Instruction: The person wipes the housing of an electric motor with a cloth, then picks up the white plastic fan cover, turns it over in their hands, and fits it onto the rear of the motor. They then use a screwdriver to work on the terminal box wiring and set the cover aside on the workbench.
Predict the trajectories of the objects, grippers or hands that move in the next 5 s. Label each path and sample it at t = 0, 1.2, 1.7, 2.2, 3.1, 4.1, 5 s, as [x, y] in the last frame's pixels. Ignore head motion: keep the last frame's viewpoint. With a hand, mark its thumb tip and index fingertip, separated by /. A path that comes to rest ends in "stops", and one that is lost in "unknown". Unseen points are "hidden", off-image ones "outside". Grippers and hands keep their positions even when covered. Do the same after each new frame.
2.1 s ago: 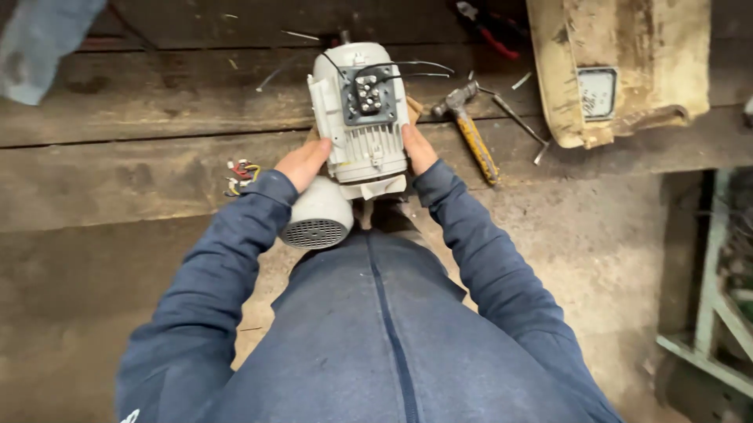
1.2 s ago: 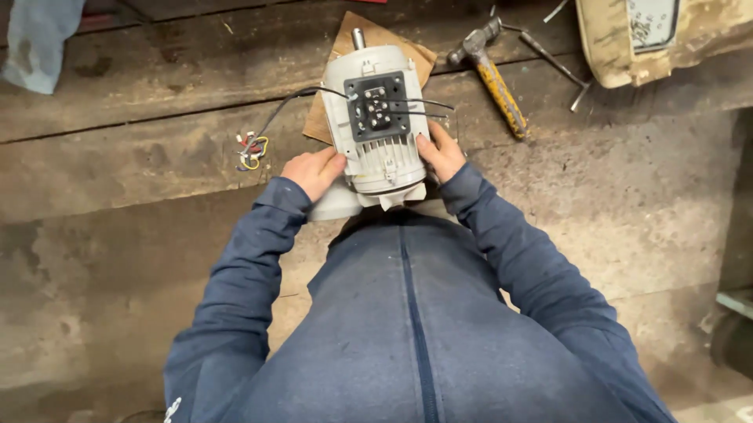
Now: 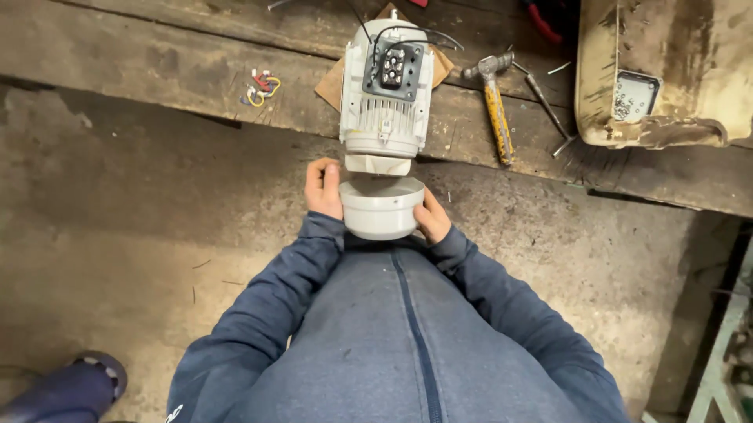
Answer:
white fan cover with grille: [381, 208] [380, 157] [380, 159] [373, 175] [374, 184] [369, 170] [370, 159]
left hand: [333, 168]/[337, 167] [334, 133]/[364, 138] [337, 134]/[370, 140] [336, 122]/[364, 126] [344, 129]/[367, 132] [331, 138]/[348, 134] [329, 122]/[357, 130]
right hand: [420, 205]/[404, 183] [406, 157]/[418, 133] [403, 156]/[421, 131] [418, 128]/[420, 109] [411, 144]/[418, 128] [419, 157]/[399, 142] [418, 148]/[409, 136]

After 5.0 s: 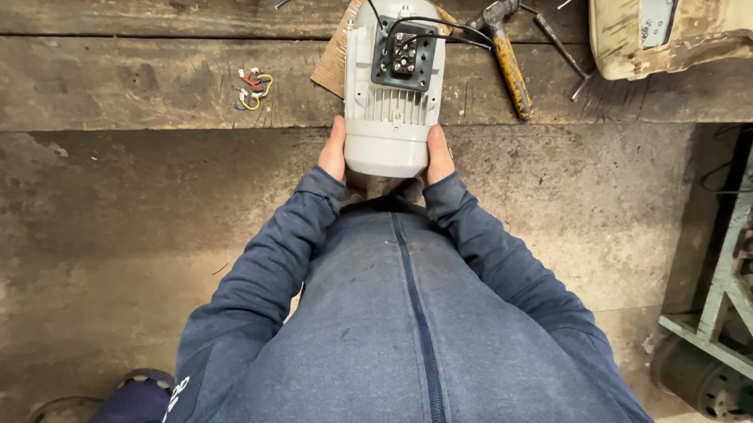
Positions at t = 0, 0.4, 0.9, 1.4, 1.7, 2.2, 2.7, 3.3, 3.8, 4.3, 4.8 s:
white fan cover with grille: [386, 149] [389, 152] [389, 149] [384, 150] [384, 153] [422, 198] [419, 198] [440, 256] [410, 234] [365, 241] [387, 258]
left hand: [337, 119]/[365, 119] [344, 125]/[358, 117] [346, 123]/[360, 116] [343, 120]/[360, 118] [343, 122]/[360, 118] [374, 220]/[367, 173] [360, 200]/[377, 176] [391, 229]/[403, 215] [365, 204]/[387, 191] [275, 189]/[330, 189] [302, 206]/[348, 224]
right hand: [437, 129]/[421, 115] [394, 133]/[444, 84] [409, 124]/[447, 84] [393, 130]/[452, 91] [427, 128]/[446, 100] [452, 174]/[426, 171] [482, 204]/[458, 160] [511, 286]/[445, 196] [476, 263]/[447, 182] [456, 248]/[432, 211] [449, 255]/[450, 259]

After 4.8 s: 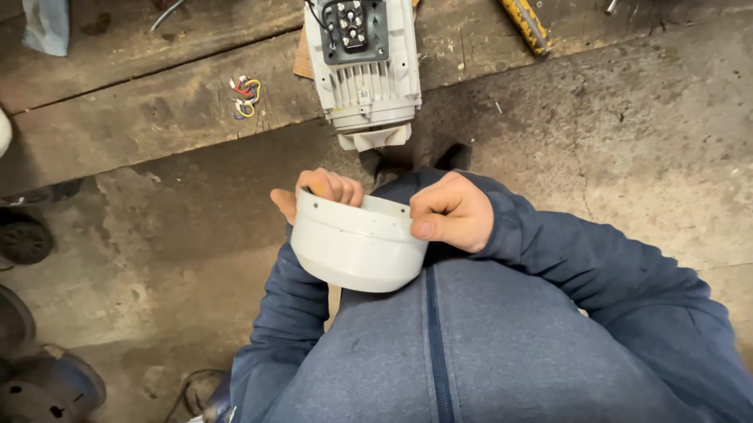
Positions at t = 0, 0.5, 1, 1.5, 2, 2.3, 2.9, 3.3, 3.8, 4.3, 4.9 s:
white fan cover with grille: [359, 241] [370, 231] [388, 241] stops
left hand: [269, 200]/[326, 210] [282, 178]/[349, 180] [339, 213]/[361, 191] [340, 201]/[366, 186] [339, 199]/[362, 183] [338, 199]/[364, 186] [340, 202]/[364, 187] stops
right hand: [413, 231]/[428, 234] [447, 245]/[430, 244] [476, 256]/[420, 252] [475, 249]/[416, 243] [469, 246]/[414, 238] [472, 244]/[415, 238] [470, 247]/[419, 243] [472, 246]/[421, 243] stops

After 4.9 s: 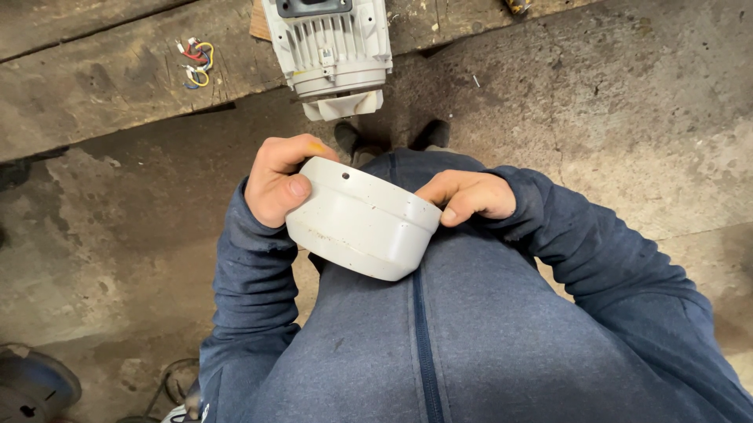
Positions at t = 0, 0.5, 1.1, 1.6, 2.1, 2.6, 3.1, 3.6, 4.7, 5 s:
white fan cover with grille: [362, 220] [354, 205] [330, 213] [334, 209] [333, 222] [347, 222] [347, 240] [336, 222] [354, 222] [359, 220]
left hand: [302, 185]/[334, 168] [290, 165]/[328, 154] [243, 185]/[291, 169] [260, 176]/[300, 164] [274, 199]/[297, 181] [284, 192]/[308, 182] [297, 229]/[305, 209] [274, 193]/[302, 188] [297, 189]/[320, 190] [305, 184]/[326, 186]
right hand: [452, 222]/[401, 225] [443, 213]/[398, 210] [448, 162]/[428, 161] [397, 196]/[404, 200] [386, 197]/[423, 195] [417, 204]/[401, 210] [408, 216]/[427, 226] [403, 217]/[405, 198] [421, 218]/[410, 198] [427, 216]/[421, 197]

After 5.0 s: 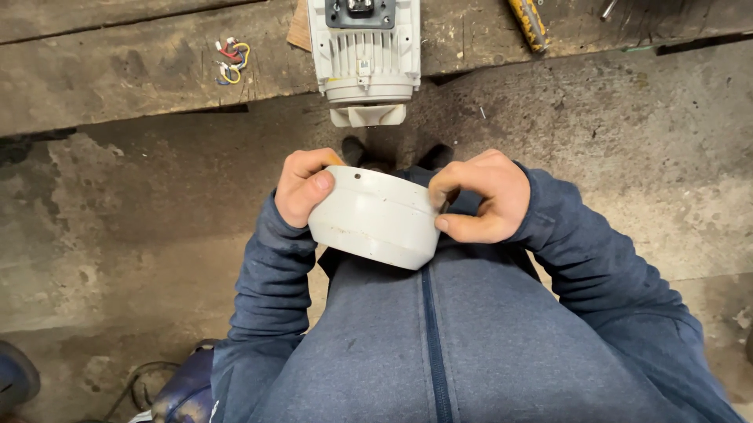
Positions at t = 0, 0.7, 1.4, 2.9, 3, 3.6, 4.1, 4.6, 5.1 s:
white fan cover with grille: [375, 217] [381, 197] [364, 176] [408, 194] [406, 201] [429, 152] [447, 171] [448, 149] [428, 165]
left hand: [328, 178]/[343, 185] [335, 150]/[350, 163] [302, 138]/[346, 130] [399, 260]/[364, 152] [401, 262]/[368, 155] [417, 202]/[400, 123] [462, 146]/[489, 143] [416, 173]/[421, 142] [369, 175]/[383, 138]
right hand: [441, 220]/[438, 200] [433, 176]/[417, 189] [432, 170]/[424, 154] [435, 174]/[400, 118] [413, 199]/[389, 131] [492, 153]/[450, 163] [506, 204]/[461, 82] [519, 152]/[463, 108] [487, 180]/[436, 138]

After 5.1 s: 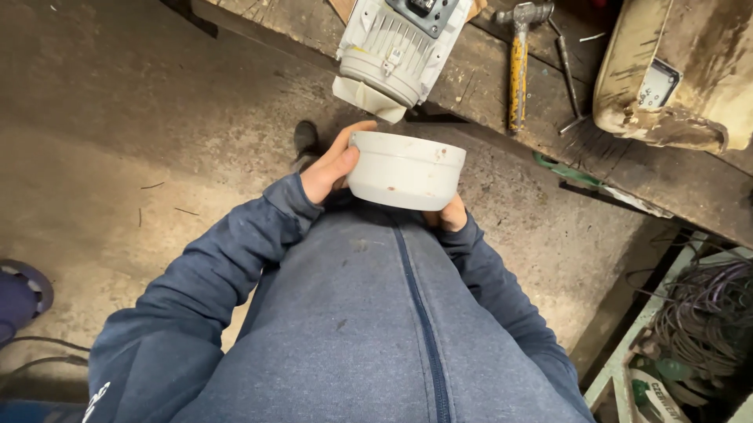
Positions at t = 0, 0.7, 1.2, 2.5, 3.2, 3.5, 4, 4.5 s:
white fan cover with grille: [405, 170] [406, 168] [373, 175] [362, 121] [369, 95] stops
left hand: [355, 149]/[375, 127] [363, 155]/[363, 111] [310, 132]/[343, 126] [320, 79]/[338, 69] [337, 45]/[354, 39] [336, 43]/[354, 38] stops
right hand: [449, 205]/[417, 153] [454, 181]/[452, 127] [445, 178]/[400, 141] [418, 124]/[381, 117] [431, 105]/[396, 94] [431, 104]/[399, 95] [427, 97]/[397, 92] [425, 96]/[400, 90]

